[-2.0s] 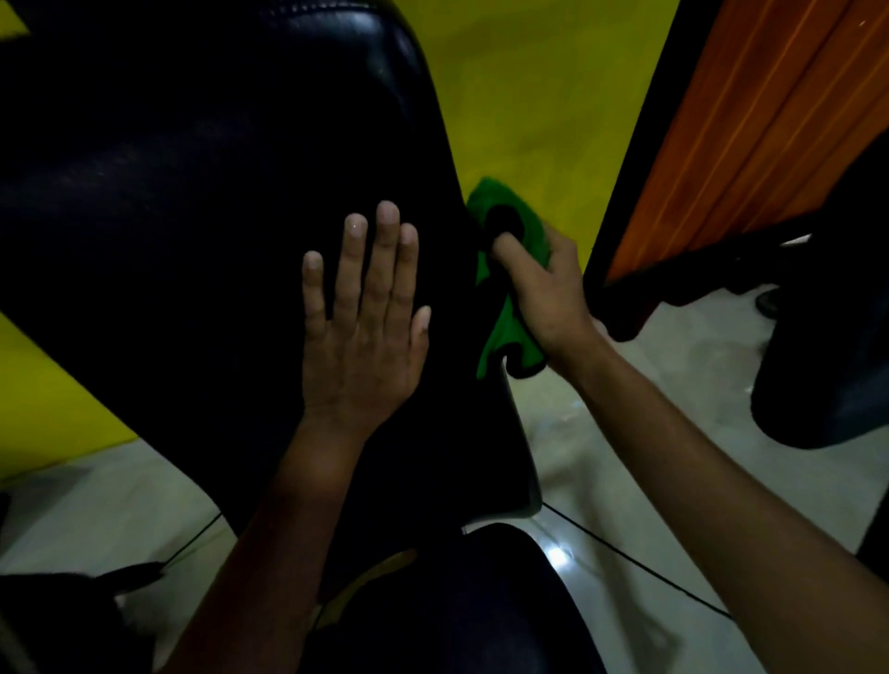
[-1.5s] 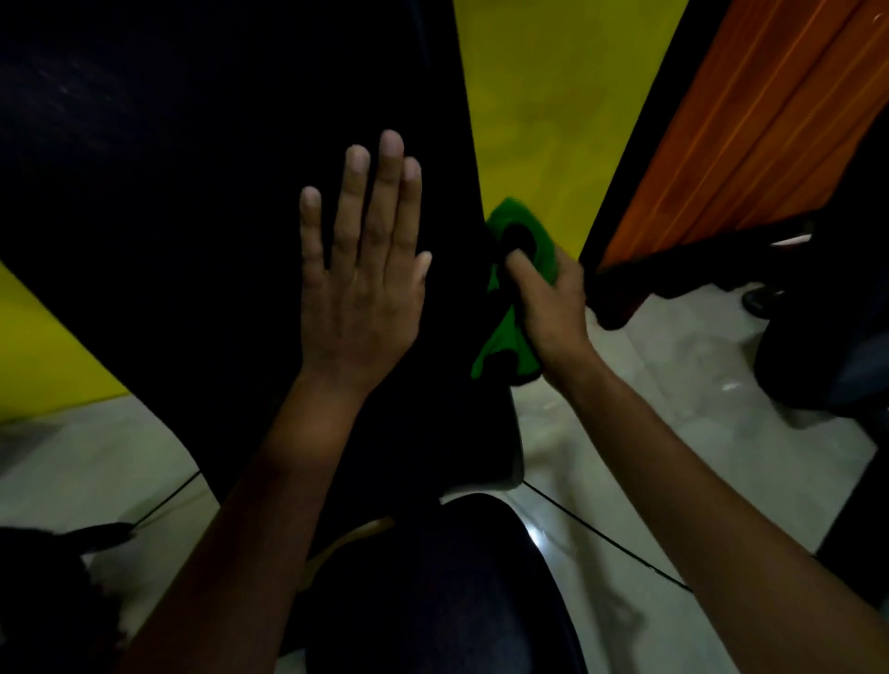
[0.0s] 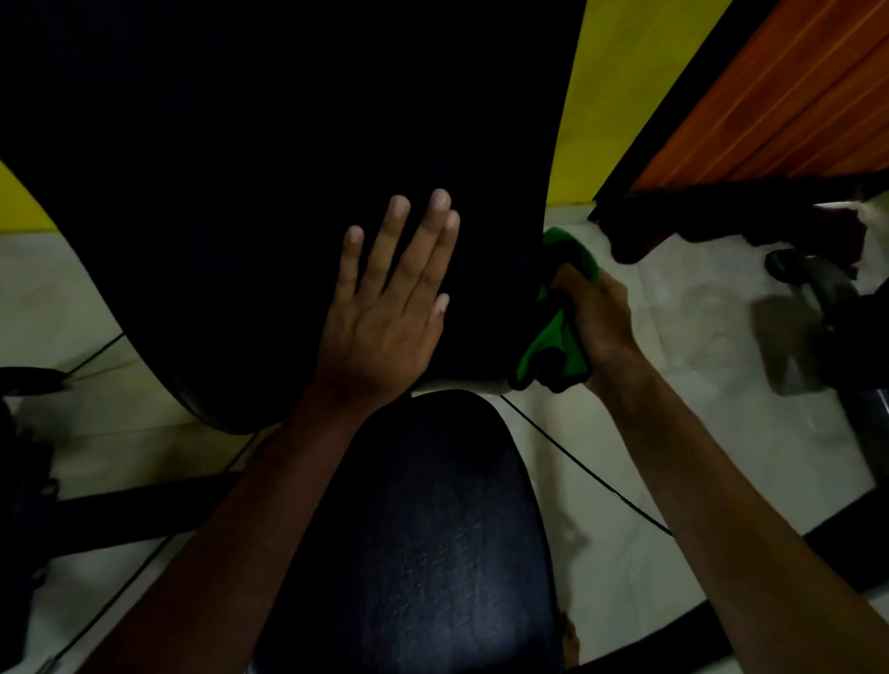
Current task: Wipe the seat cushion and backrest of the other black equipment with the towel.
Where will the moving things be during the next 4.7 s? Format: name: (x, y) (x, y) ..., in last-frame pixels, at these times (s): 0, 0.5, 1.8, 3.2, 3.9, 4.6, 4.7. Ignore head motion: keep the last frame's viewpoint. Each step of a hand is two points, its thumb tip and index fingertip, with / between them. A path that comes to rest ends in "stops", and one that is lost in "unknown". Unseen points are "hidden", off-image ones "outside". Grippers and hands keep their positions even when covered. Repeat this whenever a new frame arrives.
green towel with black trim: (558, 310) (546, 349) (23, 72) (111, 337) (28, 209) outside outside
left hand: (441, 285)/(440, 211) (433, 297)/(427, 229) (190, 410)/(100, 354) (252, 447)/(163, 437) (131, 350)/(119, 325) (47, 304)/(106, 277) (39, 268)/(90, 247)
right hand: (552, 283)/(549, 277) (541, 319)/(537, 317) (8, 243)/outside (104, 404)/(96, 363) (13, 289)/(20, 249) outside outside

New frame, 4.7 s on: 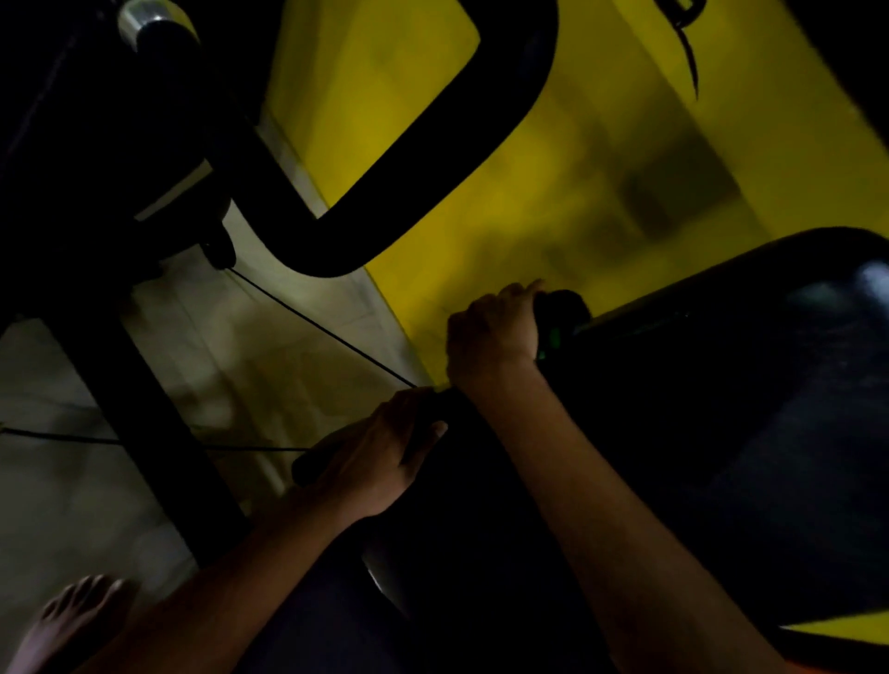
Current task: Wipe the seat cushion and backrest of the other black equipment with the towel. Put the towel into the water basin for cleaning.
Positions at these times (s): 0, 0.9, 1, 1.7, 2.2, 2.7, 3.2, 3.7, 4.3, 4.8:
green towel with black trim: (535, 333) (735, 240) (655, 279) (867, 214) outside hidden hidden hidden hidden hidden
left hand: (450, 419)/(439, 390) (528, 383)/(516, 339) (532, 387)/(526, 337) (702, 317)/(725, 268) outside unknown
right hand: (462, 339)/(477, 320) (637, 272)/(646, 253) (577, 292)/(587, 271) (812, 201)/(805, 177) outside unknown

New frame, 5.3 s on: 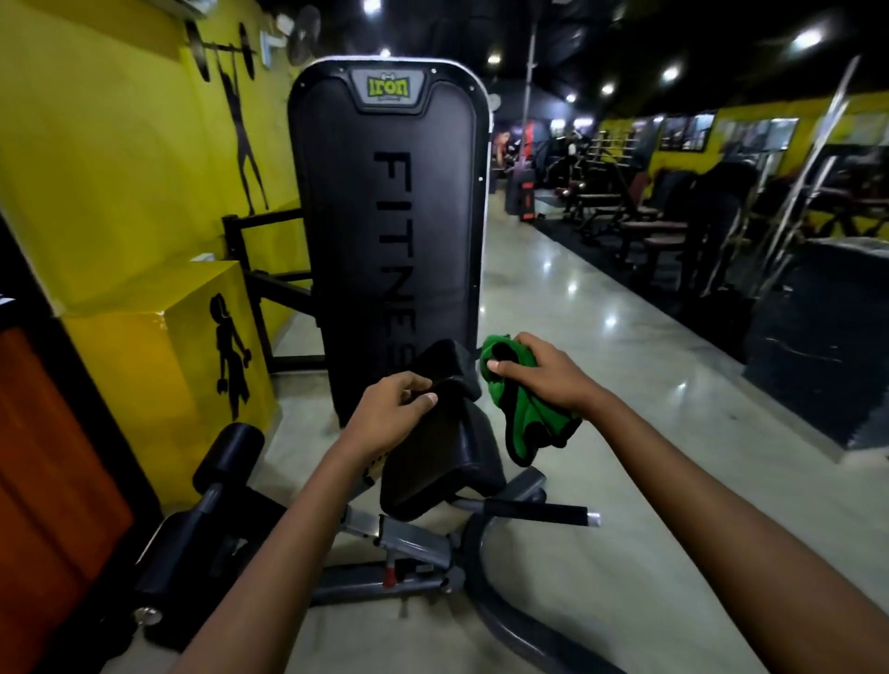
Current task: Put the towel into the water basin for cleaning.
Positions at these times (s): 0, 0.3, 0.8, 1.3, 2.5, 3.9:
green towel with black trim: (525, 399) (607, 398) (810, 396) outside outside outside
left hand: (438, 391)/(436, 377) (515, 378)/(511, 366) (693, 348)/(690, 339) outside outside outside
right hand: (494, 361)/(509, 363) (572, 358)/(591, 365) (782, 346)/(802, 357) outside outside outside

